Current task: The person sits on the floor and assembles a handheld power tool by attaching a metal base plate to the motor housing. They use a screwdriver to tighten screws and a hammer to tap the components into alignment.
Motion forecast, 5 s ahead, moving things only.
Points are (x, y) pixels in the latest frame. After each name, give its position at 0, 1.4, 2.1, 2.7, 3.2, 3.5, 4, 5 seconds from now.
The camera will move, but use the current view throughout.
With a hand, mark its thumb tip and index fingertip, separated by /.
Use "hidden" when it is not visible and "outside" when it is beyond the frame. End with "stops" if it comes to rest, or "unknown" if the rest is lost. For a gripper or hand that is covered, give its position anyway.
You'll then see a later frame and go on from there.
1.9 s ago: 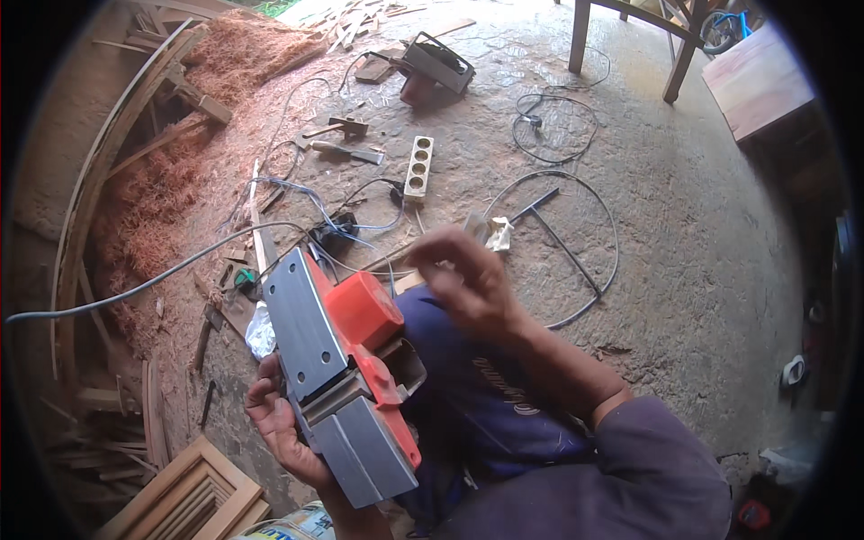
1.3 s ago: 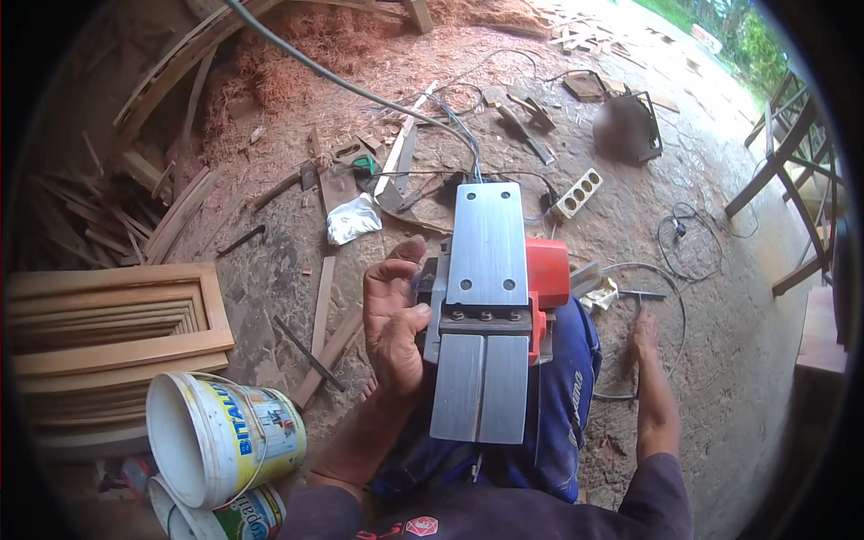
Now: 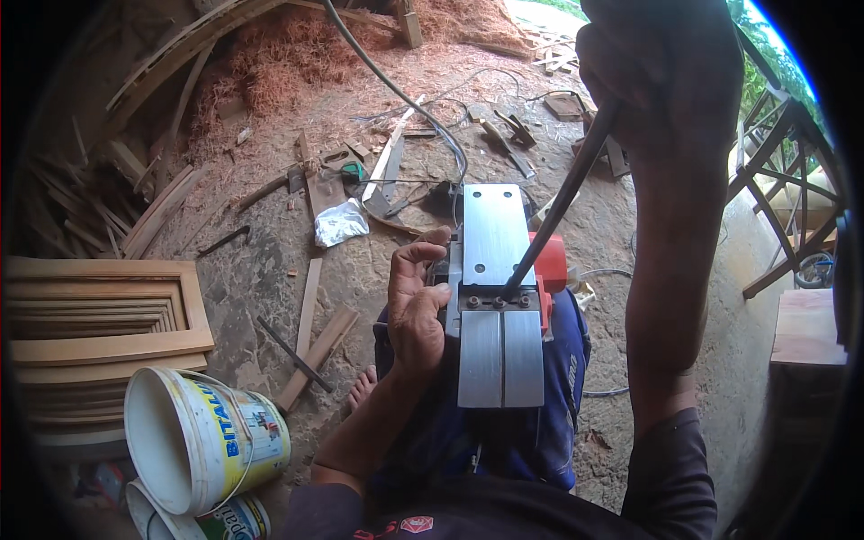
black T-handle socket wrench: (570, 182) (537, 176) (524, 178) (518, 174) (502, 170) (498, 166) (576, 185) (568, 182)

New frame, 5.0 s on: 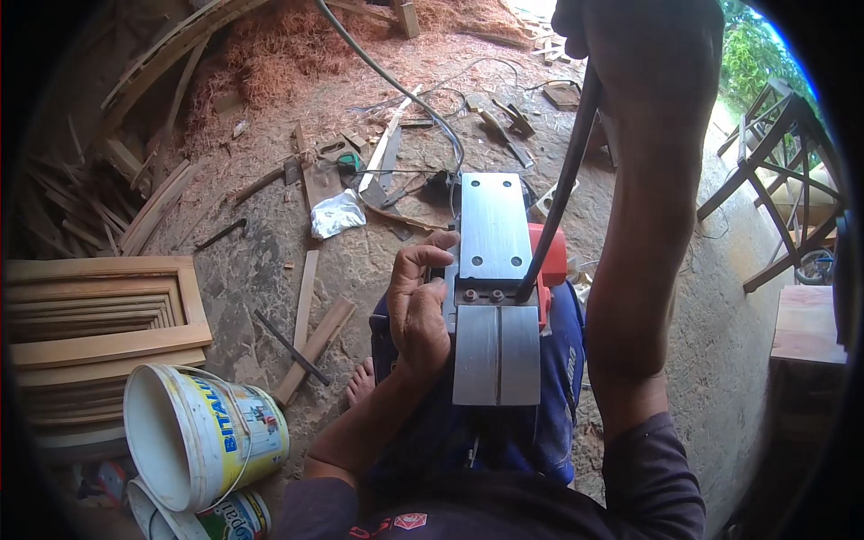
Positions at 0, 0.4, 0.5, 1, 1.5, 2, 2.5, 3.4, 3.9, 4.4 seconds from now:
red and silver electric planer: (497, 283) (502, 277) (507, 278) (502, 255) (502, 244) stops
black T-handle socket wrench: (570, 169) (581, 133) (657, 149) (581, 209) stops
left hand: (442, 289)/(450, 260) (444, 281)/(454, 250) (447, 279)/(456, 246) (440, 222)/(450, 218) (438, 207)/(443, 213) (456, 217)/(451, 216) (457, 221)/(453, 214) (462, 225)/(451, 223) (448, 220)/(449, 219) (446, 214)/(448, 217)
right hand: outside outside outside (548, 186)/(538, 202) stops

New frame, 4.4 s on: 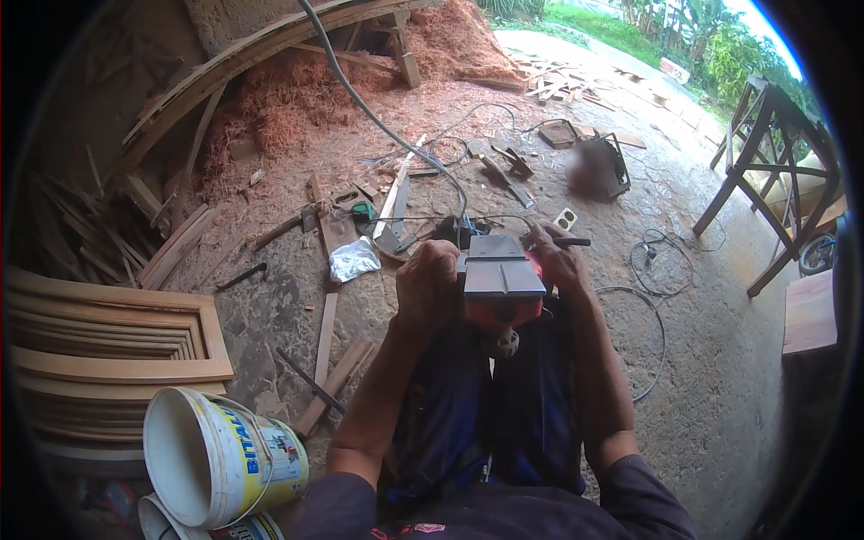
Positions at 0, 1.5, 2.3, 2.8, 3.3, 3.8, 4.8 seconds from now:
red and silver electric planer: (501, 275) (483, 277) (430, 274) (405, 311) stops
black T-handle socket wrench: (570, 242) (575, 257) (585, 264) (532, 297) (482, 311) (466, 315) (462, 313)
left hand: (449, 253)/(451, 255) (451, 237)/(485, 267) (405, 251)/(399, 237) (394, 303)/(383, 274) (394, 313)/(376, 289) (386, 326)/(375, 298) (389, 325)/(374, 299)
right hand: (535, 226)/(529, 239) (545, 231)/(539, 238) (605, 233)/(614, 228) (573, 276)/(566, 288) (542, 322)/(506, 306) (518, 324)/(492, 311) (502, 318)/(481, 309)

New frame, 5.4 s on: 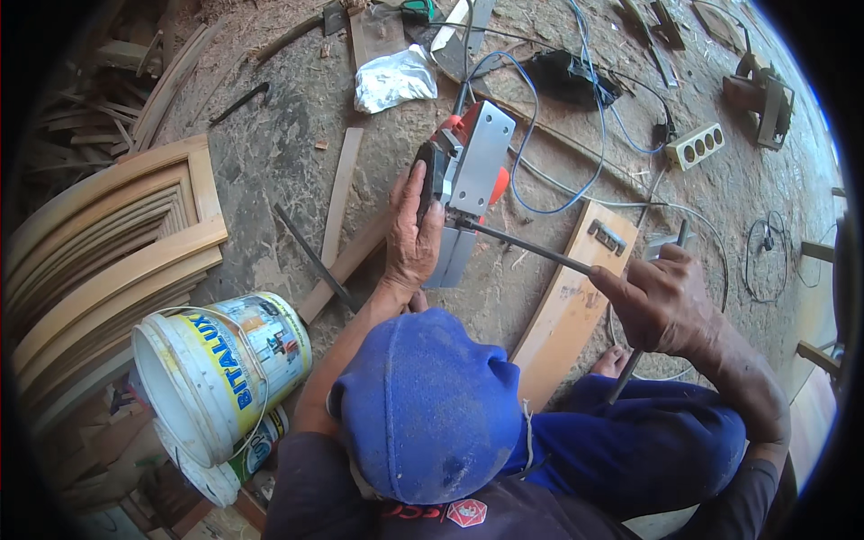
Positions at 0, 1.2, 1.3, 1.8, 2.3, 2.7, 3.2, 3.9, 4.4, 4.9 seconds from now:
black T-handle socket wrench: (560, 259) (580, 270) (577, 270) (582, 268) (599, 287) (592, 283) (597, 273) (731, 278) (729, 313) (729, 313)
left hand: (439, 208)/(420, 165) (425, 201)/(412, 164) (422, 200)/(410, 164) (427, 202)/(410, 166) (439, 201)/(416, 167) (440, 202)/(412, 166) (440, 205)/(413, 168) (432, 198)/(408, 163) stops
right hand: (622, 307)/(599, 275) (617, 297)/(597, 262) (615, 299)/(596, 266) (610, 284)/(600, 264) (634, 305)/(605, 276) (626, 303)/(596, 277) (621, 287)/(607, 274) (696, 322)/(702, 300) (668, 314)/(671, 299) (604, 242)/(608, 222)

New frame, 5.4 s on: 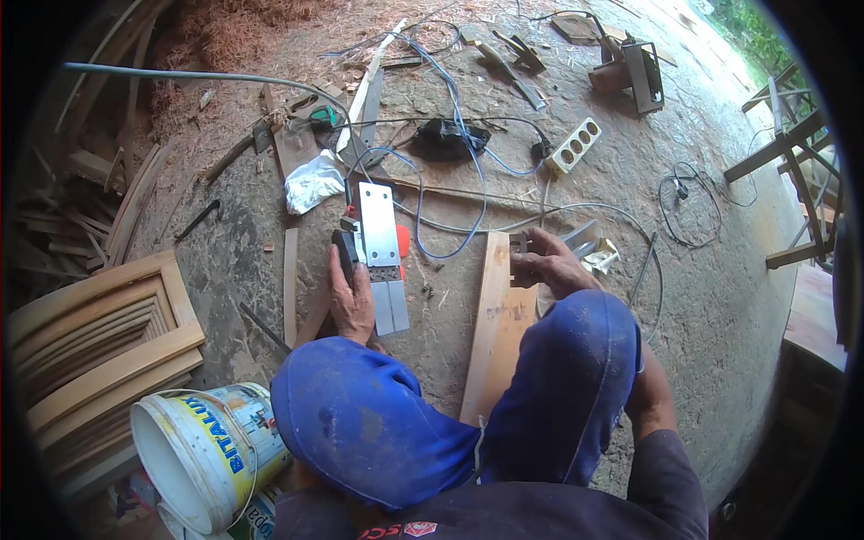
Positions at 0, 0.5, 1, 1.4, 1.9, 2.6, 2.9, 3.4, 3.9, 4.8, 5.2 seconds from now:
red and silver electric planer: (379, 259) (385, 259) (393, 257) (368, 260) (348, 261) (344, 271) (348, 271) stops
dark slotted metal blade plate: (521, 246) (507, 268) (498, 267) (443, 248) (405, 250) (357, 254) (368, 261) (371, 274) (377, 281) (353, 262) (332, 273)
left hand: (359, 265)/(333, 245) (366, 269)/(334, 247) (376, 258)/(339, 242) (341, 264)/(333, 244) (321, 276)/(324, 253) (311, 280)/(324, 259) (314, 283)/(315, 264) stops
right hand: (514, 255)/(514, 248) (515, 265)/(503, 267) (513, 274)/(504, 262) (469, 248)/(464, 245) (440, 287)/(379, 271) (395, 249)/(398, 246) (406, 250)/(404, 252) (410, 258)/(384, 260) (411, 274)/(369, 274) (395, 247)/(393, 251) (378, 260)/(375, 259)

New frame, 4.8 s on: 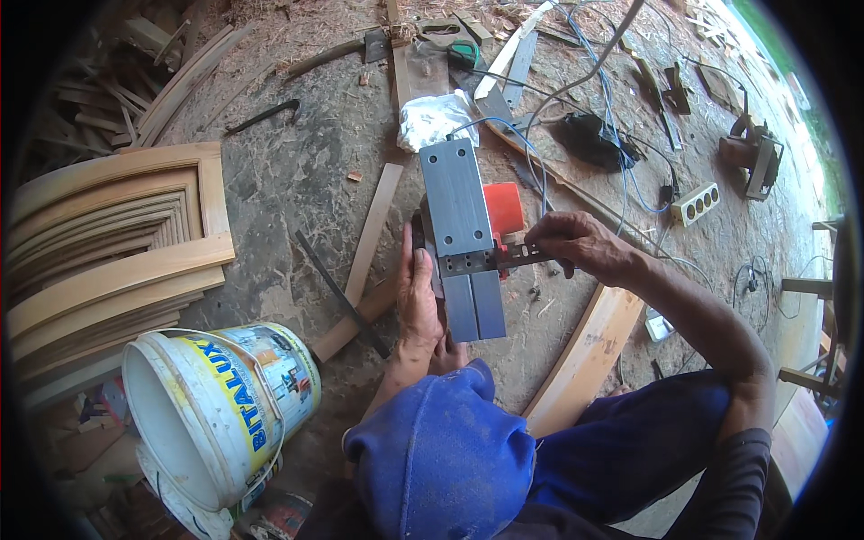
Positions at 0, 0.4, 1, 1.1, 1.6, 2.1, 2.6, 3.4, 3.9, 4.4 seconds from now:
dark slotted metal blade plate: (514, 256) (486, 262) (481, 265) (482, 265) (478, 264) (481, 266) (485, 255) stops
right hand: (539, 245)/(530, 246) (518, 254)/(506, 247) (505, 258)/(510, 254) (506, 257)/(511, 252) (506, 261)/(510, 250) (504, 262)/(509, 253) (566, 266)/(563, 262) (533, 240)/(528, 232) (514, 249)/(510, 241) (524, 252)/(516, 244)

